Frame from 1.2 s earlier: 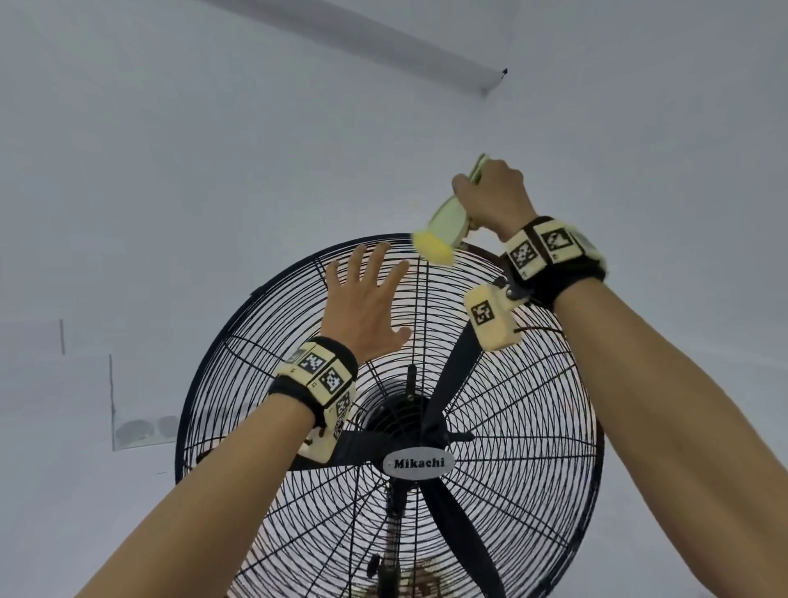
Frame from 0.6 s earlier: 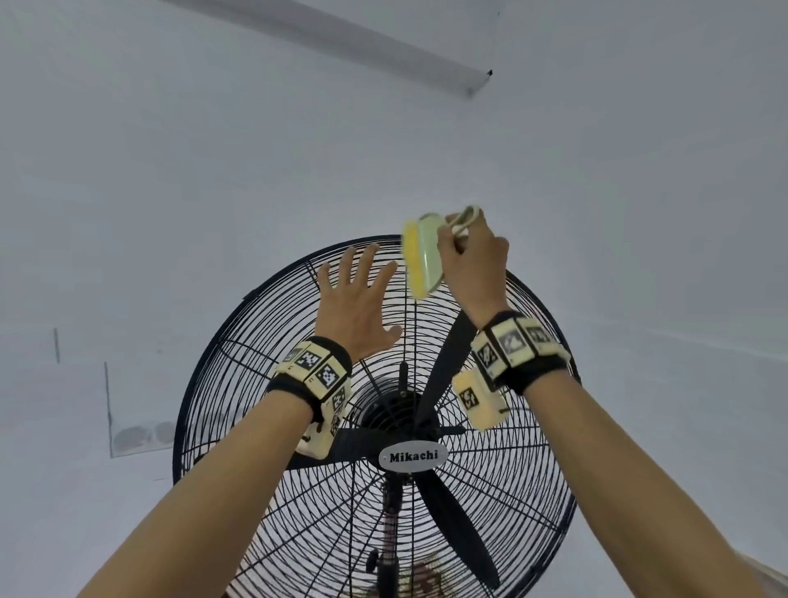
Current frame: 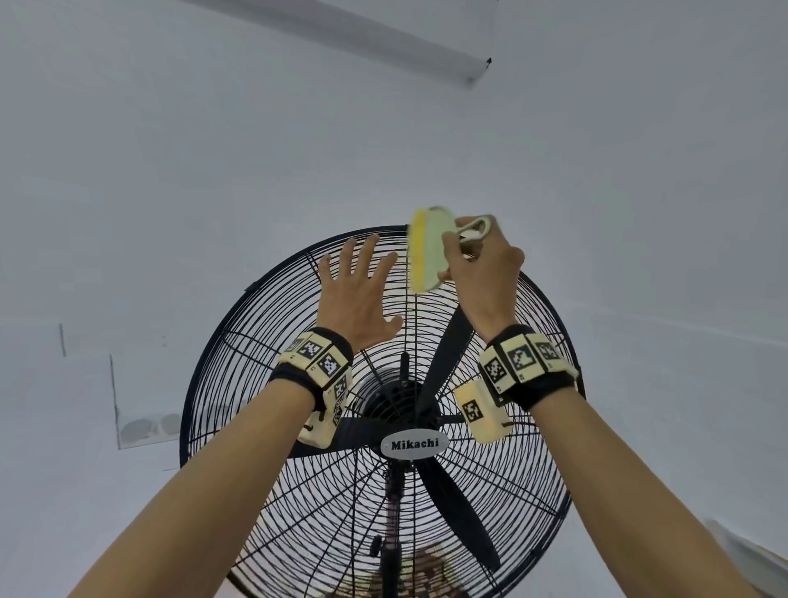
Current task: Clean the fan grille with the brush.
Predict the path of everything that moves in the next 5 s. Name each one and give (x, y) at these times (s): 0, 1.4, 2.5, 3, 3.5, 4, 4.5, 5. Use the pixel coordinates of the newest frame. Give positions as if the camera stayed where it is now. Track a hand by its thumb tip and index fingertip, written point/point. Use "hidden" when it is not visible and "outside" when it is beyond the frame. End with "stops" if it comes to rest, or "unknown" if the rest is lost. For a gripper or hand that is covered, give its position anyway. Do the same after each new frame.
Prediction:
pale green brush with yellow bristles: (432, 248) (434, 298) (431, 343) (427, 400) (429, 465) (434, 440) (430, 456) (384, 458)
left hand: (403, 316)/(389, 253) (402, 320)/(388, 254) (393, 391)/(383, 318) (385, 390)/(377, 318) (396, 388)/(383, 316) (397, 389)/(384, 319) (395, 390)/(384, 320) (391, 389)/(382, 323)
right hand: (450, 240)/(456, 239) (449, 299)/(453, 270) (445, 356)/(453, 319) (444, 412)/(448, 375) (443, 464)/(446, 424) (449, 455)/(458, 417) (453, 469)/(461, 430) (400, 472)/(412, 433)

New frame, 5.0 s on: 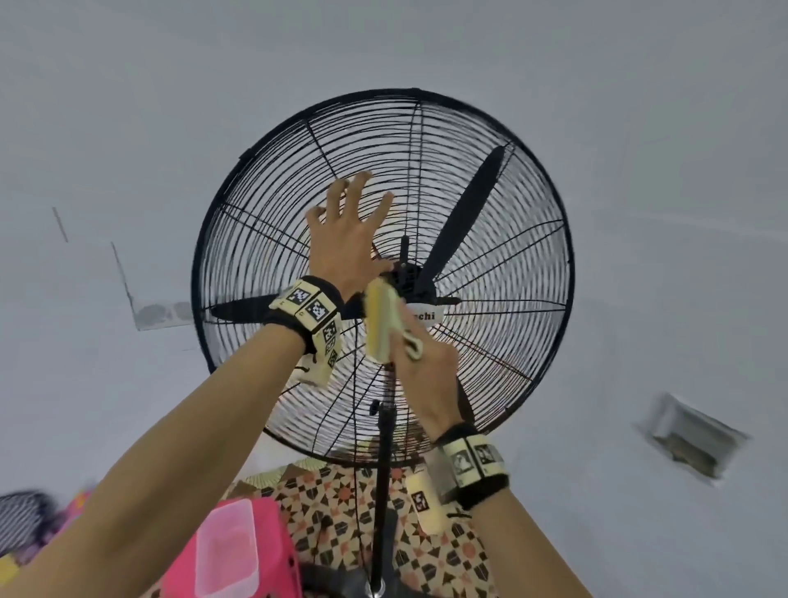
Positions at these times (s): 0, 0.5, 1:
pale green brush with yellow bristles: (384, 321) (292, 477) (218, 568)
left hand: (391, 263)/(384, 198) (266, 498)/(261, 478) (189, 581)/(187, 561)
right hand: (398, 332)/(410, 300) (298, 507)/(311, 482) (215, 580)/outside

